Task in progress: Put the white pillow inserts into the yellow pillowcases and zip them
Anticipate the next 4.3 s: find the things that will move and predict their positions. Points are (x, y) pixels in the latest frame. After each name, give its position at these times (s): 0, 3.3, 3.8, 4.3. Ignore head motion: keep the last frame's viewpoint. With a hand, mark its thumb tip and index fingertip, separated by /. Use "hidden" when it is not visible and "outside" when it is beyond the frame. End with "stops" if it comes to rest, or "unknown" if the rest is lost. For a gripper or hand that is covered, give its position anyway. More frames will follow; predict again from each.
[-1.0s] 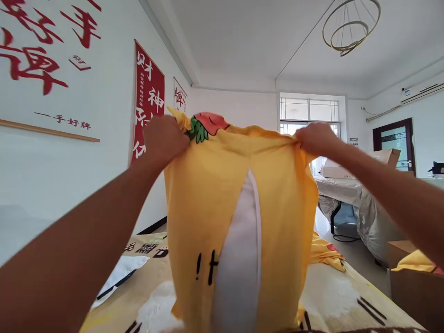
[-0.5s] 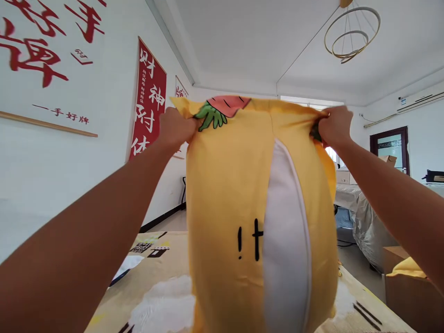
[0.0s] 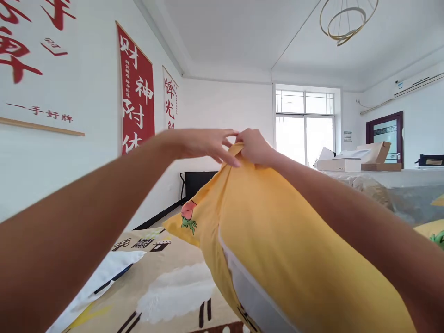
yellow pillowcase with carrot print: (284, 245) (246, 292) (244, 306) (242, 324)
white pillow insert: (253, 296) (241, 261) (241, 266) (242, 273)
right hand: (240, 151)/(237, 151) (306, 241)/(305, 245) unknown

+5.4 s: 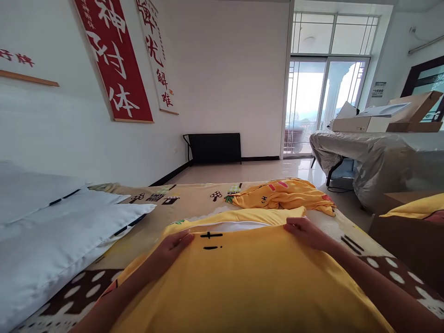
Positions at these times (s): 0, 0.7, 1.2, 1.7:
yellow pillowcase with carrot print: (236, 273) (229, 274) (251, 276) (246, 271)
right hand: (282, 228)/(295, 235) (281, 226)/(291, 233) (277, 235)/(280, 236) (300, 222)/(295, 220)

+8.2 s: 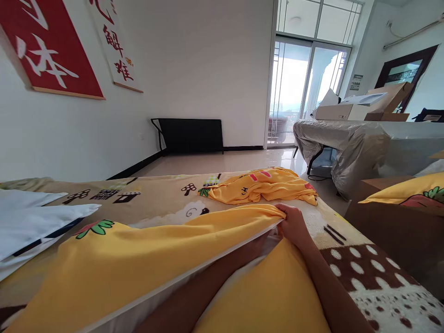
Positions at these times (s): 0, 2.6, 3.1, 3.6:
yellow pillowcase with carrot print: (208, 264) (205, 262) (201, 263) (193, 258)
right hand: (280, 222)/(268, 214) (277, 225)/(268, 221) (270, 229)/(267, 233) (271, 236)/(267, 229)

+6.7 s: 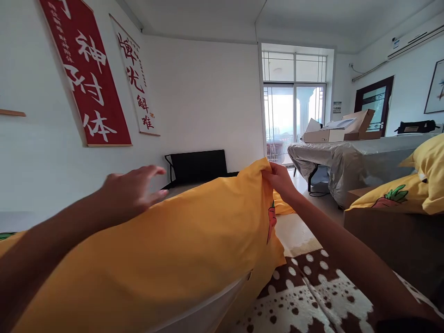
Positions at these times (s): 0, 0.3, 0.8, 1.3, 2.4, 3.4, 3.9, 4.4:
yellow pillowcase with carrot print: (166, 259) (167, 257) (182, 248) (195, 249) (202, 238) (218, 252) (206, 249) (189, 227)
white pillow insert: (205, 313) (215, 313) (199, 295) (213, 295) (204, 269) (233, 284) (250, 293) (206, 291)
left hand: (164, 184)/(156, 179) (269, 179)/(259, 183) (245, 159)/(244, 161) (266, 164)/(256, 166) (249, 147)/(247, 151) (276, 202)/(260, 187) (228, 196)/(218, 207) (215, 162)/(194, 160)
right hand: (260, 169)/(263, 174) (271, 167)/(271, 170) (267, 247)/(260, 242) (274, 250)/(271, 250) unknown

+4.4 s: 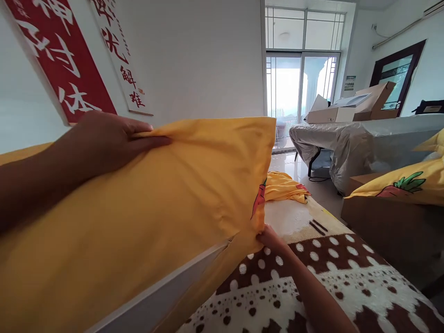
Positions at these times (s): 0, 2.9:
yellow pillowcase with carrot print: (146, 222) (126, 258)
white pillow insert: (163, 298) (161, 282)
left hand: (166, 140)/(148, 138) (226, 274)/(232, 284)
right hand: (259, 237)/(252, 237) (238, 242)/(231, 240)

